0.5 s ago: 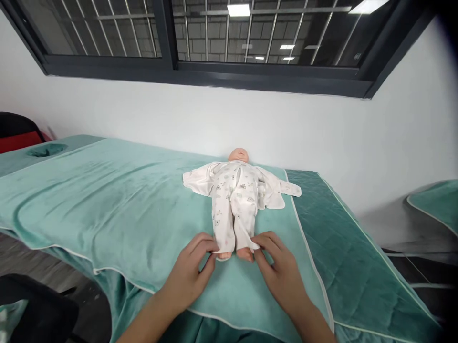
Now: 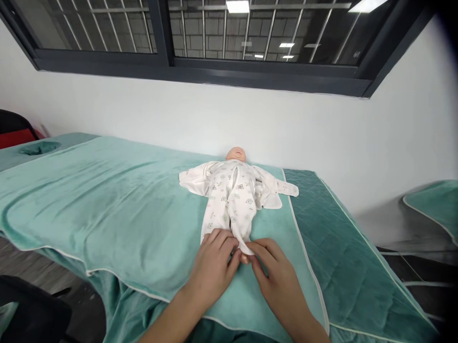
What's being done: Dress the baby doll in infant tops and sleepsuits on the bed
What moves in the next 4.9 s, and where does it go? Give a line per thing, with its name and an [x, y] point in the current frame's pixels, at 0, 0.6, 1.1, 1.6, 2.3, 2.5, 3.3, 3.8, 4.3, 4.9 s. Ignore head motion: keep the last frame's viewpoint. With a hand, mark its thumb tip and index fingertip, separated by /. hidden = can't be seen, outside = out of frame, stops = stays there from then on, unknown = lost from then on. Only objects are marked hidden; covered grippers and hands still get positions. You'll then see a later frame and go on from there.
white patterned baby pants: [231, 204] [231, 211] [231, 209] [229, 211] [232, 218] stops
left hand: [239, 251]/[241, 252] [229, 263]/[234, 262] [207, 255]/[210, 245] [195, 262]/[203, 256] [216, 192]/[219, 194] [219, 189]/[221, 192] [216, 196]/[216, 196] [210, 205]/[213, 208] [219, 204]/[221, 205] [214, 207]/[215, 209]
right hand: [253, 258]/[244, 246] [262, 268]/[251, 257] [232, 260]/[225, 249] [231, 264]/[223, 265] [251, 205]/[247, 203] [250, 205]/[246, 203] [251, 209]/[248, 209] [252, 210]/[250, 215] [256, 211]/[253, 216] [256, 213]/[256, 220]

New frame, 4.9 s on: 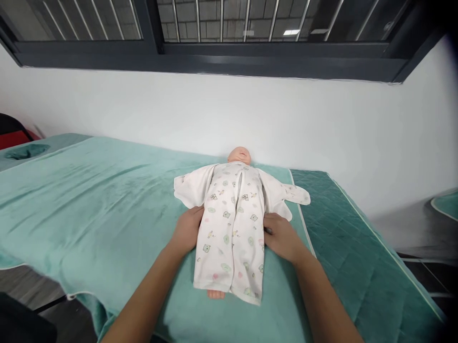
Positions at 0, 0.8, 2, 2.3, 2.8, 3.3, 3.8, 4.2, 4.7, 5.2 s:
white patterned long-sleeve baby top: [270, 190] [269, 194] [209, 185] [238, 190] [235, 196] stops
left hand: [210, 221]/[212, 222] [188, 203]/[182, 196] [185, 189]/[183, 193] [227, 195]/[225, 196] [226, 163]/[227, 165] [235, 162]/[236, 164] [240, 161]/[242, 163] [240, 159]/[240, 162] [238, 159]/[239, 161] [236, 164]/[239, 159]
right hand: [261, 229]/[261, 238] [280, 195]/[280, 198] [248, 166]/[247, 172] [252, 166]/[251, 172] [249, 166]/[246, 167] [247, 166]/[242, 165] [247, 167]/[242, 166] [245, 164]/[240, 158] [241, 167]/[238, 162] [241, 169]/[240, 165]

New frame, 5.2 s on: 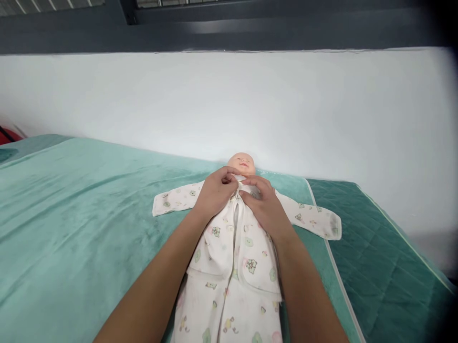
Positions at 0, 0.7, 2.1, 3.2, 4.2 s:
left hand: [236, 185]/[242, 176] [236, 184]/[245, 183] [227, 206]/[237, 201] [230, 201]/[231, 206] [231, 203]/[232, 207]
right hand: [243, 193]/[242, 184] [247, 191]/[241, 189] [245, 197]/[239, 186] [250, 208]/[248, 212] [236, 206]/[242, 209]

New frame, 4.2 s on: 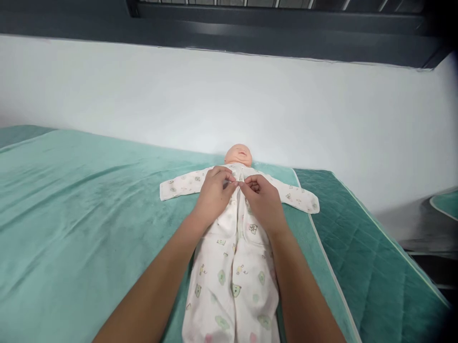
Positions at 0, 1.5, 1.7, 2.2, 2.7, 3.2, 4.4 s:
left hand: [235, 181]/[236, 184] [236, 184]/[241, 185] [235, 184]/[240, 187] [237, 184]/[239, 189] [235, 187]/[238, 188] [231, 188]/[237, 188] [224, 183]/[229, 177]
right hand: [240, 182]/[244, 186] [238, 188]/[242, 183] [237, 190]/[241, 184] [238, 192]/[238, 187] [238, 193]/[238, 185] [238, 194]/[238, 185] [238, 205]/[250, 205]

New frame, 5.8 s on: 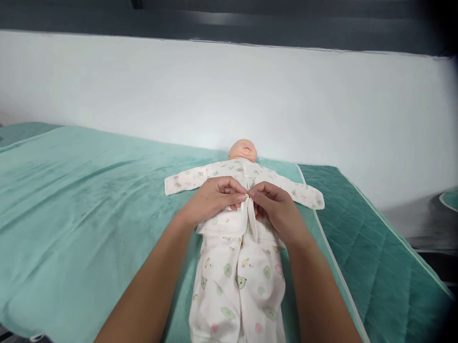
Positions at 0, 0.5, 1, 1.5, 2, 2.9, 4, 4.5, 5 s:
right hand: [250, 189]/[250, 199] [253, 186]/[251, 194] [248, 191]/[247, 194] [248, 194]/[247, 192] [246, 192]/[246, 193] [246, 194]/[245, 196] [244, 201]/[240, 194] [242, 196]/[242, 194] [241, 196]/[243, 194]

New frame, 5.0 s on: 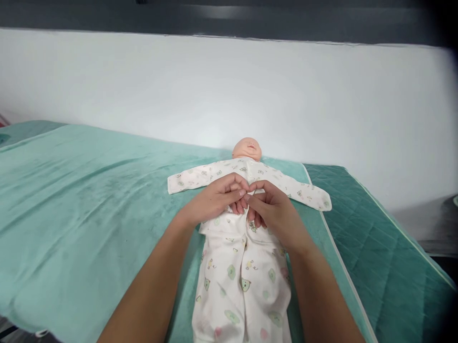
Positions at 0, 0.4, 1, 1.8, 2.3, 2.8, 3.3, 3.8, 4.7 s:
white patterned baby pants: [243, 288] [243, 288] [243, 288] [243, 288] [243, 288] [242, 283] [247, 287] [254, 314] [256, 335]
left hand: [249, 192]/[249, 194] [248, 191]/[248, 192] [201, 181]/[209, 163] [197, 173]/[201, 160] [242, 195]/[248, 182] [199, 320]/[205, 305] outside outside [204, 336]/[211, 310]
right hand: [247, 195]/[248, 194] [249, 197]/[248, 194] [289, 181]/[294, 166] [285, 183]/[291, 172] [254, 191]/[254, 173] outside/[251, 338] outside outside outside

